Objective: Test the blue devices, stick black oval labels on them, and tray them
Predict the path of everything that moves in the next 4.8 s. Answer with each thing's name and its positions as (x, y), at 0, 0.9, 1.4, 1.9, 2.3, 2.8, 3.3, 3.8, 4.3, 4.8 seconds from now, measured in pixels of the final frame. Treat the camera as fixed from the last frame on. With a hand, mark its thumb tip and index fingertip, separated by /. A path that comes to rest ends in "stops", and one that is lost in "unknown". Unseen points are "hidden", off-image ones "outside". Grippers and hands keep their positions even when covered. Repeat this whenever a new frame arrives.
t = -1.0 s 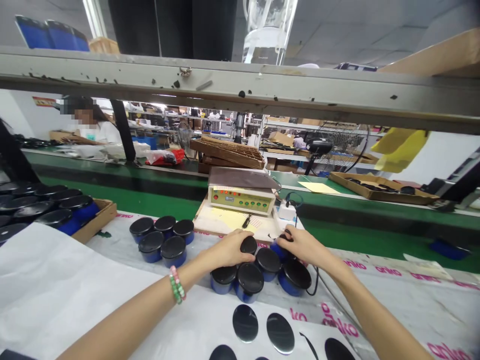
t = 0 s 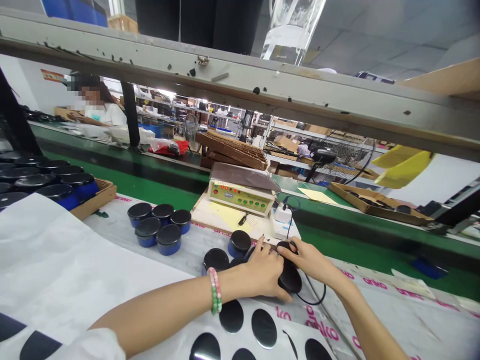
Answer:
blue device with black top: (215, 263) (215, 263) (215, 263) (215, 263) (215, 263) (247, 269) (241, 278) stops
blue device with black top: (240, 276) (240, 276) (240, 276) (240, 276) (243, 280) (274, 285) (264, 279) stops
blue device with black top: (289, 279) (280, 273) (116, 224) (124, 232) stops
blue device with black top: (429, 267) (429, 267) (429, 267) (429, 267) (429, 267) (429, 267) (429, 267) (429, 267) (429, 267) (343, 215)
black charging cable: (321, 298) (304, 290) (300, 284) (297, 280) (295, 276) (296, 237) (301, 240) (309, 301) (342, 271) (370, 246)
left hand: (293, 305)/(289, 266) (286, 299)/(291, 248) (131, 227)/(115, 210) (141, 207)/(139, 204) (197, 256)/(206, 226) (254, 277)/(256, 245) (249, 239)/(246, 227) (255, 244)/(256, 234) (271, 293)/(284, 279) unknown
right hand: (280, 248)/(292, 253) (284, 256)/(279, 245) unknown

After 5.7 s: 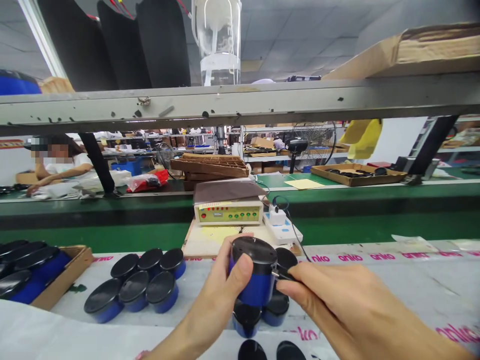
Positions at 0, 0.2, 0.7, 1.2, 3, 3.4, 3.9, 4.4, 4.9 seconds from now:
blue device with black top: (247, 316) (247, 316) hidden hidden (247, 304) (246, 297) (244, 302) stops
blue device with black top: (263, 270) (263, 270) (263, 270) (263, 270) (263, 270) (263, 270) (260, 264) (259, 265) (261, 251)
blue device with black top: (253, 270) (250, 265) (254, 260) (254, 261) (302, 297) (301, 300) (308, 306) stops
black charging cable: (300, 245) (293, 242) (288, 234) (281, 231) (299, 248) (303, 253) (299, 248) (293, 241) (309, 285)
left hand: (247, 252)/(254, 239) (262, 271)/(244, 234) (253, 276)/(278, 279) (254, 284)/(270, 266) outside/(258, 303) (251, 328)/(254, 283) (235, 283)/(243, 249) (240, 283)/(241, 250) (257, 280)/(251, 249)
right hand: (281, 284)/(294, 303) (279, 279)/(290, 303) (275, 271)/(270, 277) (271, 277)/(267, 289) (309, 309)/(313, 299) (300, 309)/(301, 301) (260, 272)/(264, 266) (258, 271)/(261, 264) (256, 257)/(259, 249)

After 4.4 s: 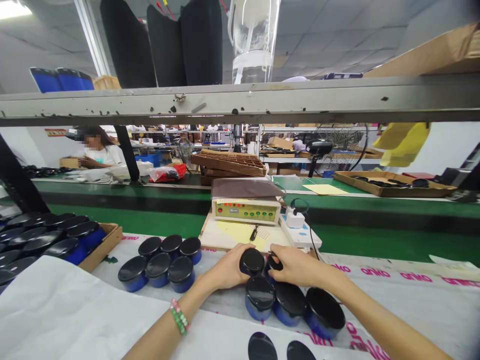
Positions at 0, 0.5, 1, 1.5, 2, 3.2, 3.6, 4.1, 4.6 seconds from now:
blue device with black top: (289, 303) (289, 303) (292, 300) (297, 297) (308, 314) (202, 211) (237, 238) (222, 269) (201, 285)
blue device with black top: (275, 264) (279, 250) (278, 264) stops
blue device with black top: (303, 265) (303, 265) (298, 264) (309, 255) (312, 243) (210, 257) stops
black charging cable: (313, 245) (330, 291) (347, 306) (355, 308) (345, 286) (286, 234) (272, 278) (286, 241) (287, 251)
left hand: (254, 278)/(257, 246) (275, 276)/(269, 246) (311, 339)/(286, 279) (308, 332)/(294, 275) (319, 357)/(305, 291) (216, 226)/(206, 195) (243, 253)/(242, 217) (203, 224)/(200, 197) (153, 233)/(147, 234)
right hand: (273, 269)/(278, 263) (275, 255)/(277, 248) (293, 261)/(297, 259) (311, 263)/(315, 254) (317, 229)/(314, 231) (218, 217)/(217, 220) (230, 223)/(242, 227) (216, 254)/(227, 254) (212, 293)/(219, 269)

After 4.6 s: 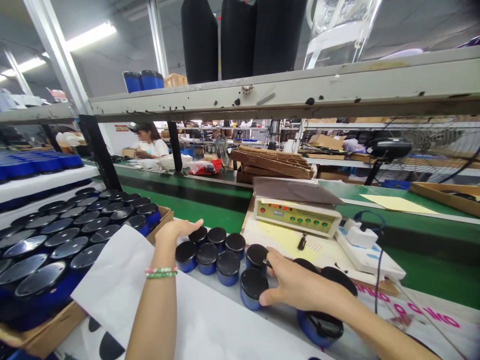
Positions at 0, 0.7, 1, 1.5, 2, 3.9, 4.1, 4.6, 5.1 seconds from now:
blue device with black top: (321, 325) (321, 325) (321, 325) (328, 319) (348, 326) hidden (341, 322) stops
blue device with black top: outside outside outside (365, 330) (378, 341) hidden (386, 342) stops
black charging cable: (378, 280) (452, 335) outside (433, 309) (440, 315) (381, 301) stops
black oval label: hidden hidden hidden hidden hidden (310, 317) (259, 271) (254, 281) (253, 278)
left hand: (201, 223)/(196, 223) (234, 219)/(229, 213) outside/(327, 299) outside/(335, 307) outside/(353, 310) (254, 342)/(253, 296) (260, 313)/(250, 265) (260, 305)/(250, 267) (259, 302)/(250, 268)
right hand: (266, 300)/(272, 276) (302, 239)/(298, 230) (433, 300)/(449, 301) outside/(363, 309) outside/(373, 312) (315, 308)/(322, 316) (271, 256)/(270, 271) (266, 270)/(271, 289) (263, 268)/(269, 286)

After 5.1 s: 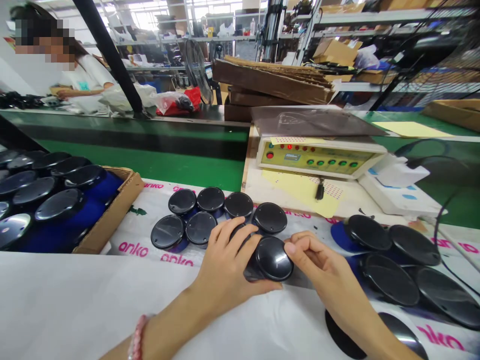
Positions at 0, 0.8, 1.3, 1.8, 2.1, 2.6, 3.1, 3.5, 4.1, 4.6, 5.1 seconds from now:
blue device with black top: (411, 247) (411, 247) (411, 247) (411, 247) (411, 247) (415, 248) (427, 249) (403, 247) (365, 245) (394, 243) (396, 244)
blue device with black top: (364, 235) (364, 235) (364, 235) (364, 235) (364, 235) (364, 235) (364, 235) (349, 240) (304, 223) stops
blue device with black top: (444, 297) (444, 297) (444, 297) (444, 297) (444, 297) (444, 297) (444, 297) (444, 297) (444, 297) (444, 297) outside
left hand: (283, 282)/(264, 240) (281, 280)/(264, 239) (282, 278)/(265, 238) (265, 275)/(301, 269) outside/(349, 352) outside outside outside outside outside outside
right hand: (287, 242)/(294, 260) (285, 244)/(294, 259) (285, 244)/(298, 261) (399, 272)/(399, 259) (359, 287)/(356, 256) (406, 252)/(392, 220) (430, 249)/(407, 236) (361, 245)/(340, 233) (330, 222)/(324, 201) (376, 233)/(373, 221) (478, 332)/(433, 294)

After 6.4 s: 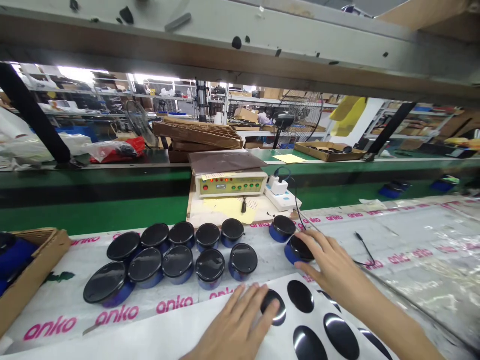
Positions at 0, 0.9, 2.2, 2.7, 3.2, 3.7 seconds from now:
black oval label: (309, 344) hidden (244, 256) stops
black oval label: (273, 307) (273, 307) (273, 307) (273, 307) (274, 309) (293, 290)
left hand: (265, 336)/(276, 303) (266, 339)/(271, 301) (261, 325)/(271, 301) (261, 326)/(272, 300) outside/(261, 282) (259, 350)/(260, 283)

